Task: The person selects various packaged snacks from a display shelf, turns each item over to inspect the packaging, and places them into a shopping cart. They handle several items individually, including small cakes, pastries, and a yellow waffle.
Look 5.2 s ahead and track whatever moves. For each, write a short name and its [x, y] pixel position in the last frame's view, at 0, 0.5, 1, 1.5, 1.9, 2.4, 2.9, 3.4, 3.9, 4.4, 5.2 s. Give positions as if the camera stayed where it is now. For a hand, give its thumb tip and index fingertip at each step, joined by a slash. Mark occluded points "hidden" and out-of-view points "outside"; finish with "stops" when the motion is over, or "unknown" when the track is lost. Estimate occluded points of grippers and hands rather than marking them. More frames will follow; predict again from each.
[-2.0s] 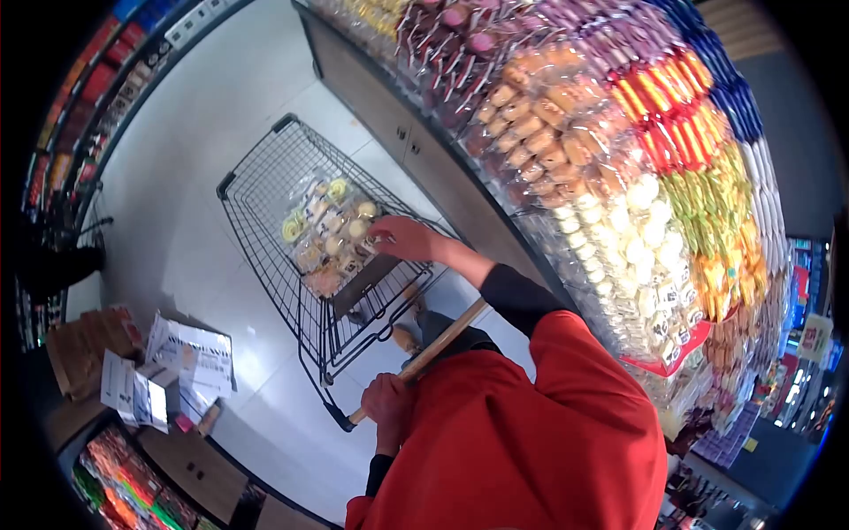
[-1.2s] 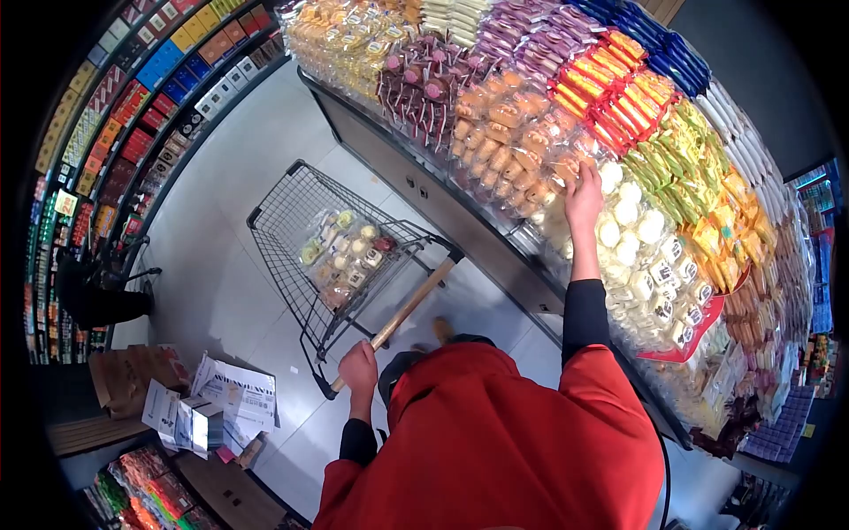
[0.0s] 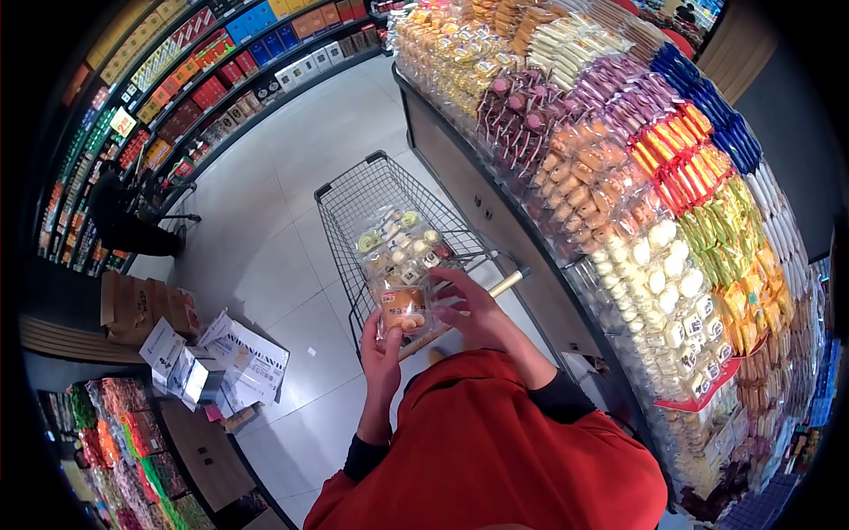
black wire shopping cart: [395, 241] [395, 241] [395, 241] [395, 241] [395, 241] [395, 241] [395, 241] [392, 246] [388, 235] [387, 231] [383, 227]
golden cake in clear wrapper: [403, 309] [428, 306] [476, 307] [432, 316] [426, 322] [420, 318] [420, 289] [395, 255] [377, 256] [371, 246] [371, 246]
golden cake in clear wrapper: hidden hidden hidden hidden hidden hidden hidden hidden hidden [589, 165] [618, 188]
left hand: [394, 328]/[383, 306] [420, 328]/[408, 302] [410, 328]/[431, 319] [429, 333]/[411, 299] [427, 340]/[409, 315] [411, 329]/[416, 336] [410, 335]/[411, 333] [430, 338]/[418, 350] [424, 325]/[412, 332] [410, 305]/[399, 316] [396, 303]/[394, 304]
right hand: [433, 314]/[434, 273] [444, 311]/[445, 291] [498, 312]/[498, 289] [456, 331]/[447, 309] [452, 339]/[433, 303] [450, 298]/[444, 280] [430, 292]/[429, 279] [394, 255]/[405, 251] [380, 256]/[387, 250] [425, 199]/[423, 197] [614, 193]/[627, 184]

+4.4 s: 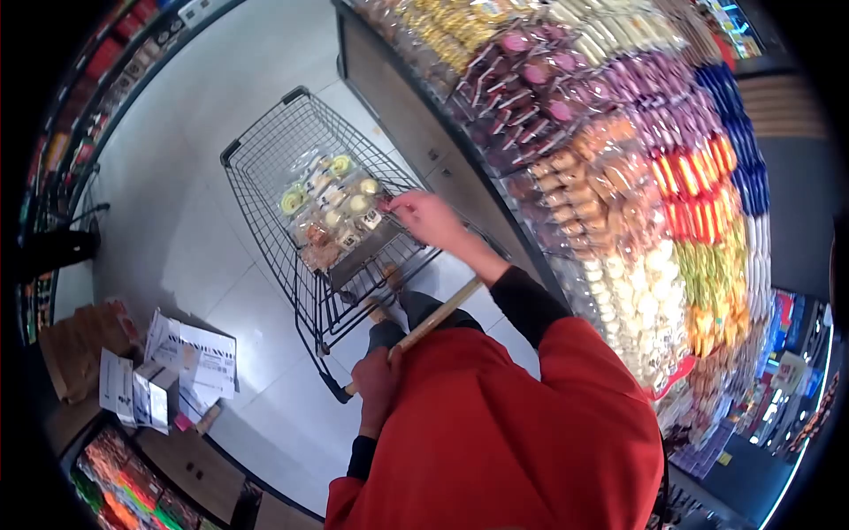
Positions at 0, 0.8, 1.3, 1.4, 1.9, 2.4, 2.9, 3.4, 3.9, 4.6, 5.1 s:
black wire shopping cart: [334, 219] [329, 214] [323, 206] [323, 206] [323, 206] [323, 206] [323, 206] [323, 206] [323, 206] [310, 200] [319, 196]
golden cake in clear wrapper: [634, 212] [642, 222] [479, 319] [427, 359] [372, 399] [404, 405] [416, 416] [388, 371] [334, 260] [295, 231] [282, 227]
left hand: [400, 351]/[387, 362] [385, 355]/[379, 350] [394, 362]/[402, 340] [387, 366]/[398, 340] [347, 409]/[347, 376] [386, 429]/[375, 390] [403, 438]/[374, 396] [384, 396]/[380, 386] [364, 351]/[355, 344] [367, 346]/[362, 352] [357, 338]/[356, 344]
right hand: [404, 213]/[400, 207] [636, 226]/[652, 218] [497, 328]/[502, 297] [448, 368]/[442, 341] [421, 408]/[391, 374] [441, 401]/[419, 367] [448, 416]/[432, 393] [416, 387]/[396, 341] [343, 270]/[344, 252] [288, 234]/[295, 230] [323, 231]/[322, 223]

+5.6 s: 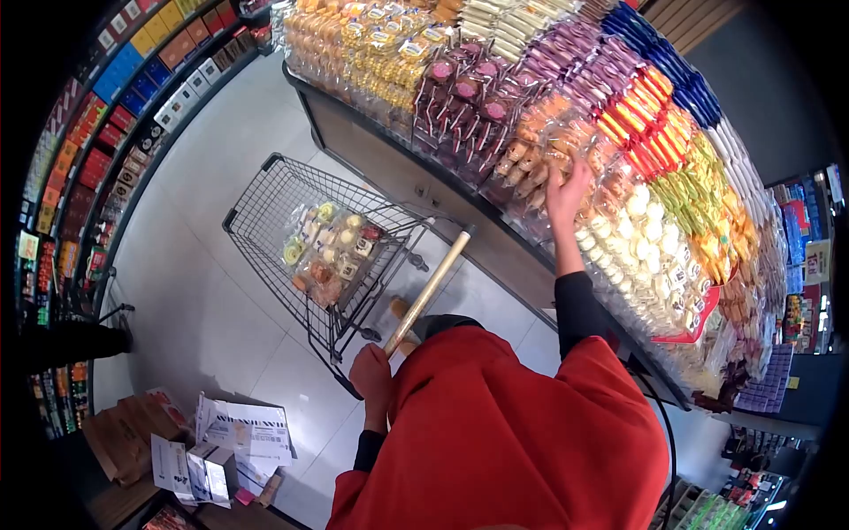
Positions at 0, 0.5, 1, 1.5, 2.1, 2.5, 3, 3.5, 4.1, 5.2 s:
black wire shopping cart: [329, 254] [324, 250] [319, 248] [319, 248] [319, 248] [319, 248] [319, 248] [319, 248] [314, 247] [321, 234]
golden cake in clear wrapper: [570, 148] [569, 143] [585, 157] [397, 302] [382, 340] [377, 364] [358, 360] [352, 287] [317, 288] [308, 281]
left hand: [374, 346]/[376, 355] [374, 347]/[373, 350] [366, 349]/[364, 340] [385, 346]/[380, 309] [386, 370]/[357, 342] [384, 376]/[351, 353] [368, 373]/[349, 360] [368, 351]/[370, 343] [385, 351]/[381, 361] [357, 344]/[359, 354]
right hand: [551, 165]/[568, 153] [568, 149]/[578, 135] [584, 172]/[598, 154] [428, 321]/[419, 297] [414, 357]/[399, 305] [406, 359]/[384, 340] [391, 370]/[363, 330] [370, 289]/[357, 265] [322, 290]/[320, 279] [483, 124]/[493, 115]

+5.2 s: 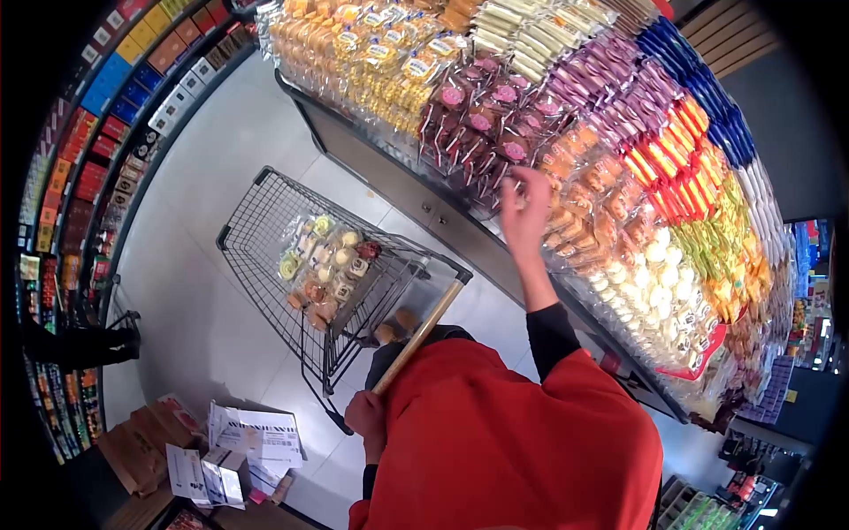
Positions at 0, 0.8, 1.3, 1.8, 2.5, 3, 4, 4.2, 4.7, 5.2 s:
black wire shopping cart: [325, 272] [308, 270] [277, 288] [277, 288] [277, 288] [277, 288] [296, 277] [296, 273] [309, 266] [307, 265]
golden cake in clear wrapper: [584, 183] [586, 183] [299, 346] [282, 426] [292, 429] [286, 422] [327, 282] [323, 286] [316, 299] [310, 298]
left hand: [367, 392]/[370, 400] [356, 384]/[357, 391] [317, 395]/[310, 378] [296, 435]/[283, 424] [310, 427]/[283, 414] [310, 426]/[290, 417] [353, 384]/[350, 389] [352, 382]/[350, 389] [350, 386]/[349, 385] [338, 379]/[340, 382]
right hand: [502, 184]/[514, 173] [568, 182]/[605, 179] [319, 339]/[308, 304] [300, 417]/[291, 398] [319, 420]/[285, 411] [312, 415]/[279, 394] [338, 283]/[341, 270] [332, 283]/[336, 273] [320, 303]/[323, 296] [370, 190]/[373, 176]

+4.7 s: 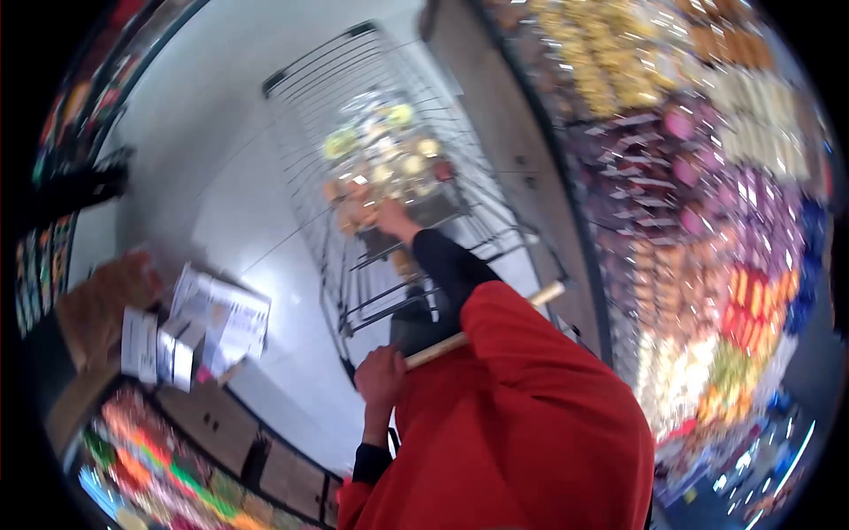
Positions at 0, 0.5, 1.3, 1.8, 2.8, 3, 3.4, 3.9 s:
black wire shopping cart: [387, 179] [386, 176] [380, 171] [374, 159] stops
golden cake in clear wrapper: [371, 215] [362, 200] stops
dark cake packet with pink label: [692, 220] [692, 220] [682, 204] [686, 217] [429, 314] [429, 322] [420, 312] [400, 345]
left hand: [398, 354]/[394, 349] [391, 347]/[388, 347] [389, 340]/[387, 334] [393, 337]/[396, 326] [418, 370]/[391, 329] [419, 373]/[393, 328] [410, 366]/[384, 323] [387, 378]/[368, 371]
right hand: [373, 221]/[379, 212] [577, 176]/[585, 159] [690, 226]/[718, 235] [700, 240]/[716, 244] [466, 362]/[460, 325] [465, 364]/[457, 333] [451, 359]/[443, 323] [420, 393]/[400, 382]

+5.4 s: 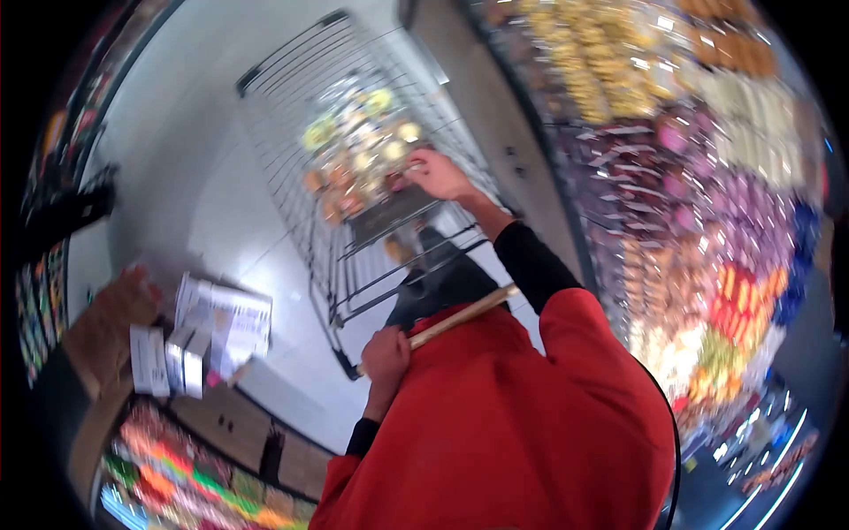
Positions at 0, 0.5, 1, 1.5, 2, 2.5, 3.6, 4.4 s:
black wire shopping cart: [369, 166] [373, 185] [351, 198] [351, 198] [351, 198] [351, 198] [351, 198] [345, 183]
dark cake packet with pink label: [710, 205] [699, 165] [696, 173] [469, 311] [380, 371] [406, 367] [405, 365] [433, 181]
left hand: [403, 334]/[400, 333] [398, 330]/[396, 329] [392, 330]/[390, 315] [416, 367]/[406, 337] [374, 419]/[342, 393] [402, 435]/[360, 405] [415, 414]/[382, 394] [402, 329]/[381, 309]
right hand: [409, 175]/[411, 163] [682, 191]/[715, 189] [695, 221]/[713, 215] [502, 357]/[524, 314] [418, 410]/[398, 381] [428, 404]/[412, 378] [431, 426]/[414, 387] [432, 200]/[444, 176]

